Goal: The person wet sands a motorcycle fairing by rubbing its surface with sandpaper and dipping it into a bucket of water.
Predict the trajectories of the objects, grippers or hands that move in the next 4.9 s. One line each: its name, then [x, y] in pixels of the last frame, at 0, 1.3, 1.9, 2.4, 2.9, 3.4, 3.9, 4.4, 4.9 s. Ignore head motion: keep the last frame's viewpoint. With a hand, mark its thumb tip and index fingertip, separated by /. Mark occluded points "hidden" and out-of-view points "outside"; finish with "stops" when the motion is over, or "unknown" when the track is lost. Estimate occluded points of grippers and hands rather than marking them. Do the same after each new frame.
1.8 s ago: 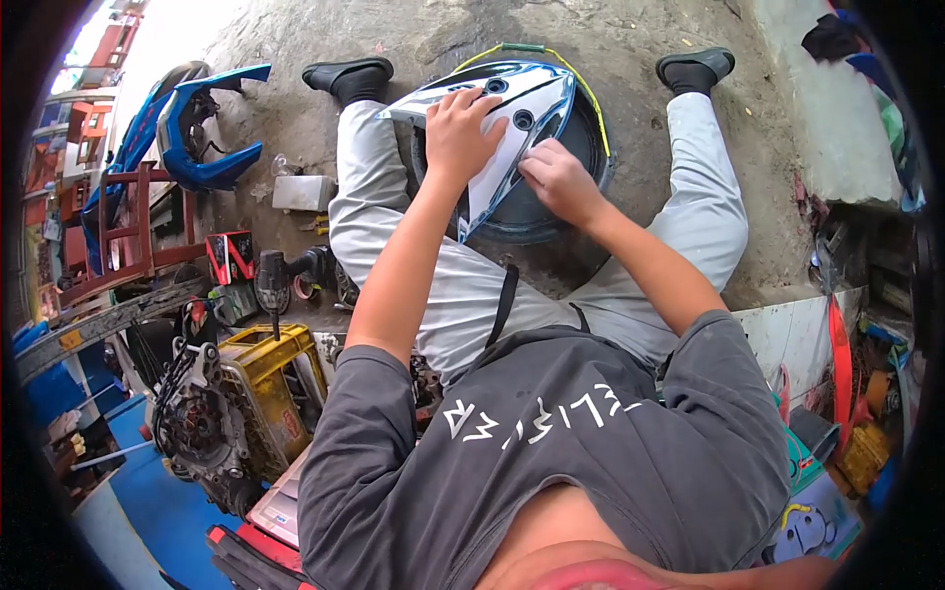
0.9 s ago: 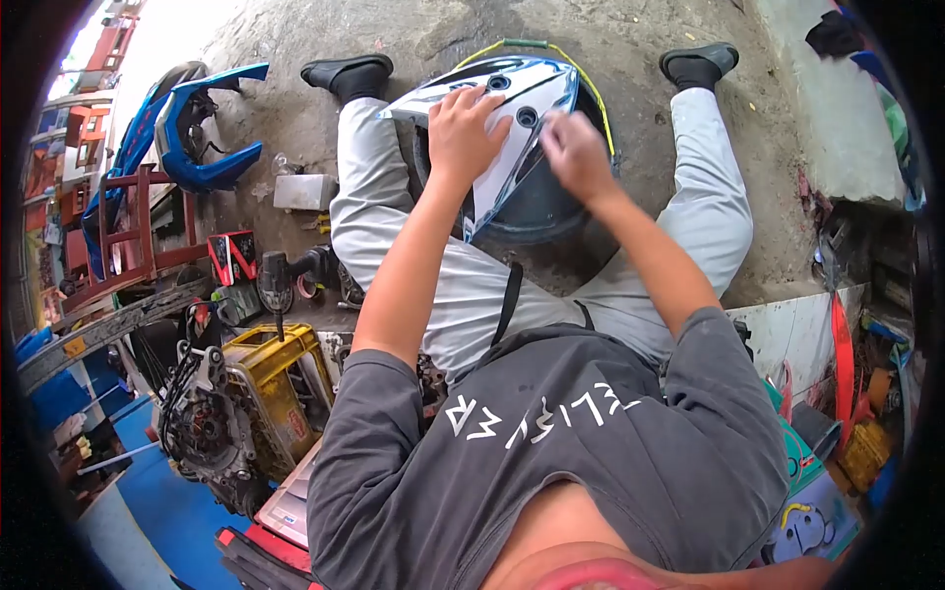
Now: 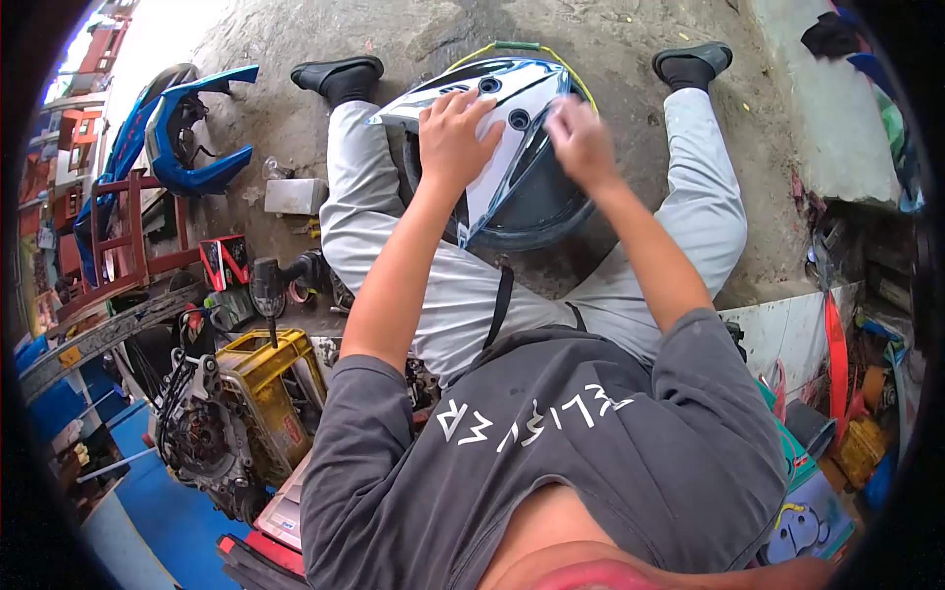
small piece of sandpaper: [554, 109] [564, 87] [559, 92] [540, 110] [547, 103] [538, 111] [554, 92] [562, 80] [526, 131]
right hand: [550, 120]/[553, 106] [563, 93]/[561, 86] [560, 97]/[559, 87] [545, 113]/[540, 107] [554, 108]/[542, 100] [541, 118]/[532, 111] [557, 97]/[550, 88] [563, 87]/[557, 78] [529, 138]/[524, 127]

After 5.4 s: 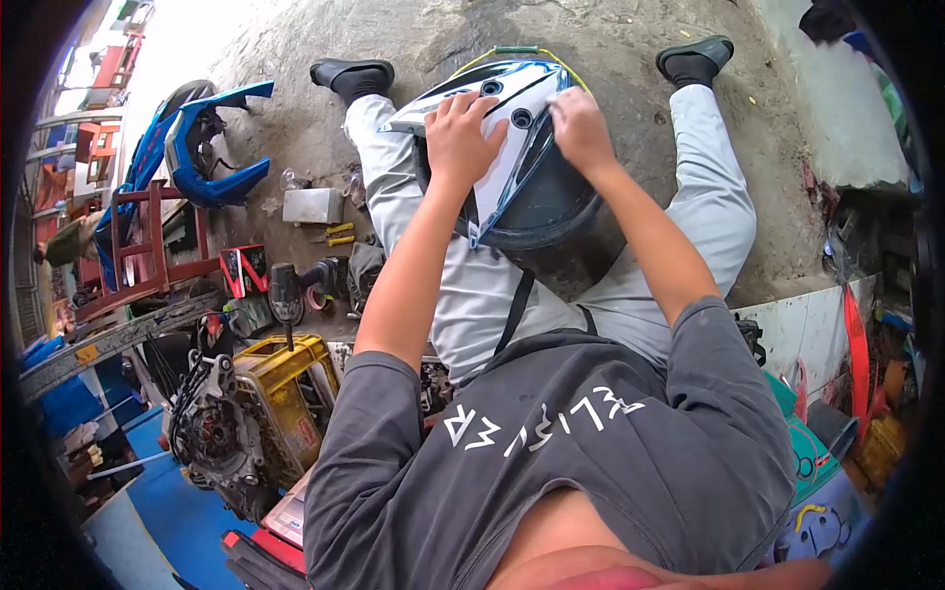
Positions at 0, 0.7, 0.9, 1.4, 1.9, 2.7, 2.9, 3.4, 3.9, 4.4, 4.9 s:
small piece of sandpaper: [554, 100] [554, 96] [534, 112] [561, 100] [545, 113] [549, 101] [553, 102] [541, 122] [520, 161] [536, 123] [552, 109]
right hand: [555, 107]/[548, 103] [554, 101]/[549, 98] [538, 122]/[535, 118] [565, 105]/[558, 98] [546, 118]/[542, 111] [552, 107]/[547, 103] [556, 109]/[552, 102] [543, 133]/[540, 134] [524, 165]/[513, 148] [536, 137]/[532, 118] [546, 116]/[546, 100]

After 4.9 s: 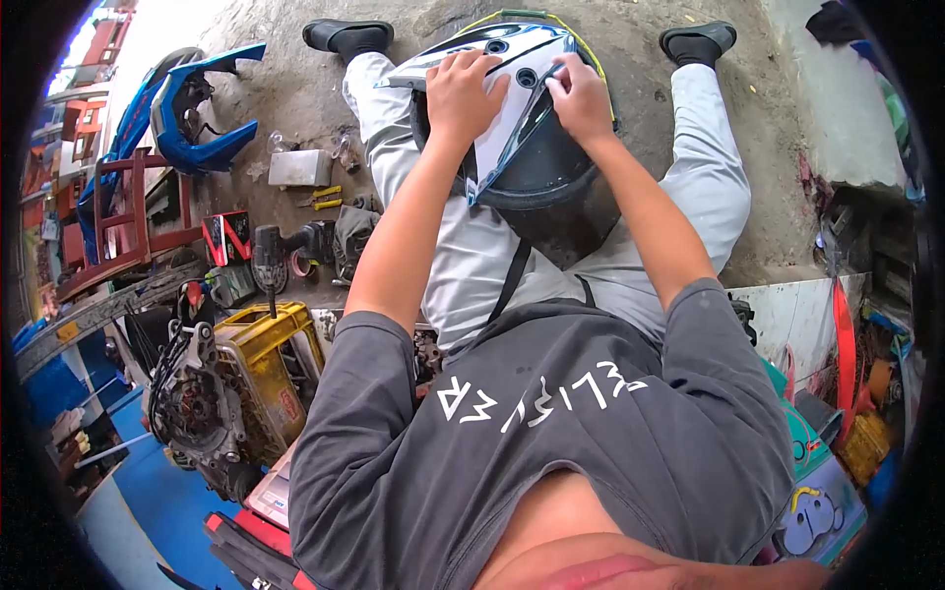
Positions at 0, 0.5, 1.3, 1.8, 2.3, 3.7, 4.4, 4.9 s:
small piece of sandpaper: [558, 71] [553, 74] [527, 118] [537, 104] [535, 111] [530, 99] [554, 69] [556, 72]
right hand: [552, 77]/[553, 61] [547, 87]/[549, 62] [529, 126]/[529, 106] [536, 113]/[539, 105] [533, 124]/[534, 108] [534, 107]/[529, 98] [555, 74]/[550, 64] [555, 73]/[552, 64]

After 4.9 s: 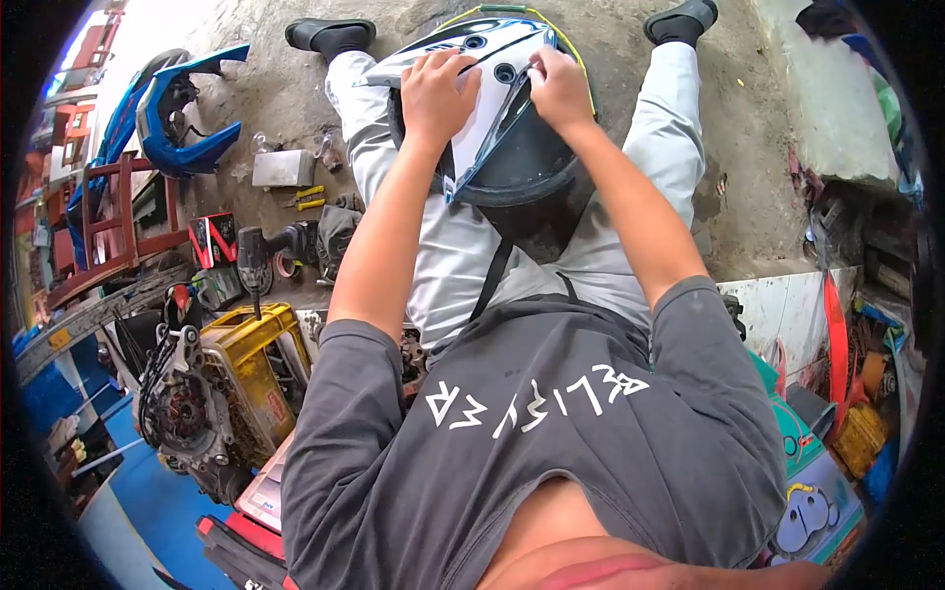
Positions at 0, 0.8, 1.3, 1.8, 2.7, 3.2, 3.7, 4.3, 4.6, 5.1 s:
small piece of sandpaper: [534, 66] [501, 117] [505, 115] [504, 114] [516, 93] [523, 79] [525, 75] [511, 104] [527, 68] [529, 65]
right hand: [533, 68]/[530, 58] [509, 122]/[498, 108] [509, 120]/[502, 109] [506, 121]/[501, 109] [516, 98]/[512, 92] [523, 81]/[521, 76] [526, 75]/[525, 72] [512, 110]/[507, 104] [531, 71]/[526, 65] [530, 70]/[525, 62]

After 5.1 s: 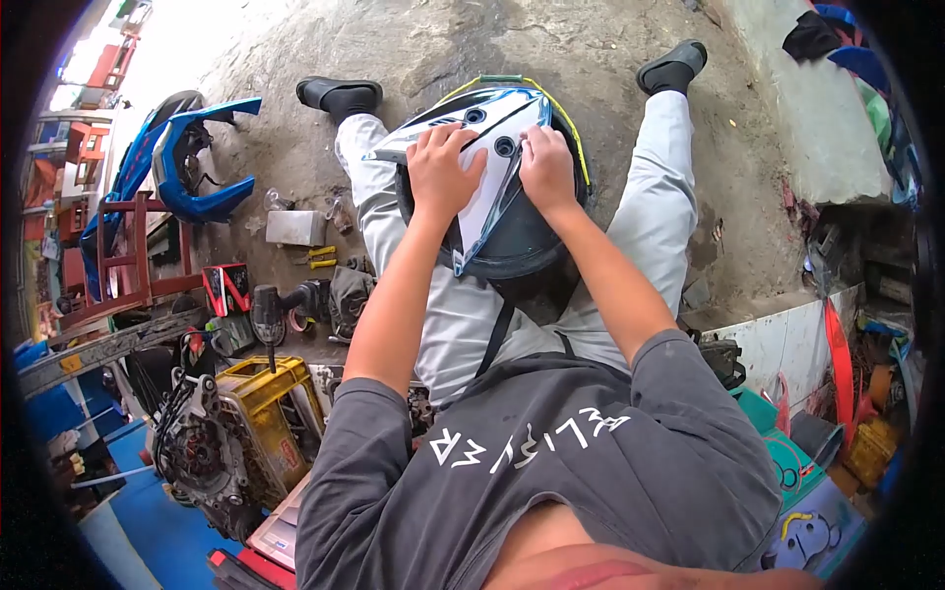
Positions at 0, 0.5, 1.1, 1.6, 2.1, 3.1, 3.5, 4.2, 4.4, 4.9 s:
small piece of sandpaper: [526, 140] [526, 136] [517, 159] [510, 175] [507, 185] [505, 196] [509, 187] [525, 149] stops
right hand: [527, 145]/[522, 138] [529, 141]/[523, 131] [516, 162]/[516, 159] [509, 180]/[509, 179] [509, 188]/[507, 187] [506, 199]/[503, 198] [513, 187]/[509, 185] [527, 161]/[521, 158] stops

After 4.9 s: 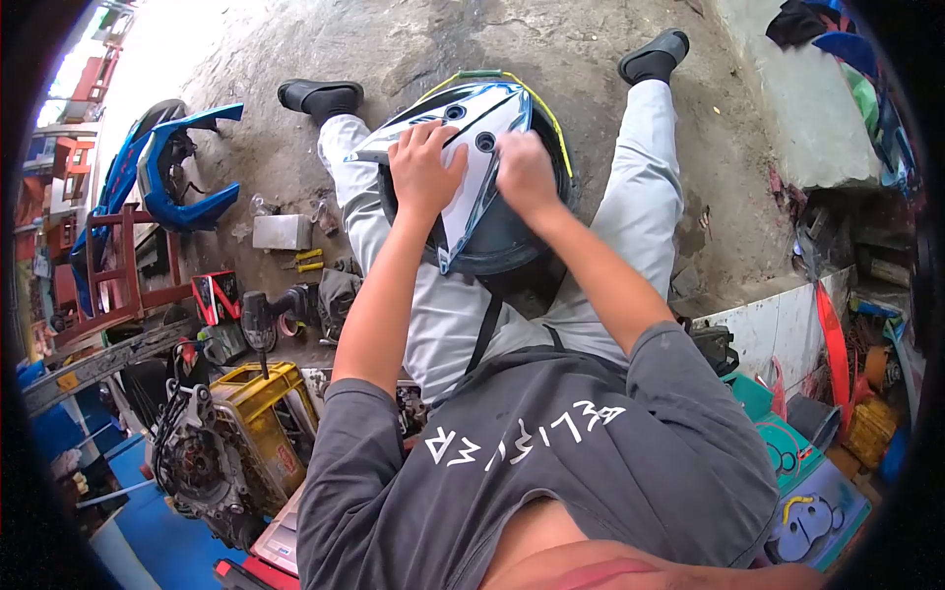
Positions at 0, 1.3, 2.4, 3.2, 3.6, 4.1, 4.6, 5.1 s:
small piece of sandpaper: [501, 143] [493, 156] [503, 138] [492, 165] [481, 176] [491, 168] [493, 155] [499, 143]
right hand: [505, 158]/[498, 154] [497, 168]/[490, 156] [509, 149]/[498, 139] [501, 171]/[492, 163] [498, 190]/[480, 180] [501, 180]/[488, 170] [503, 170]/[491, 158] [506, 154]/[496, 139]

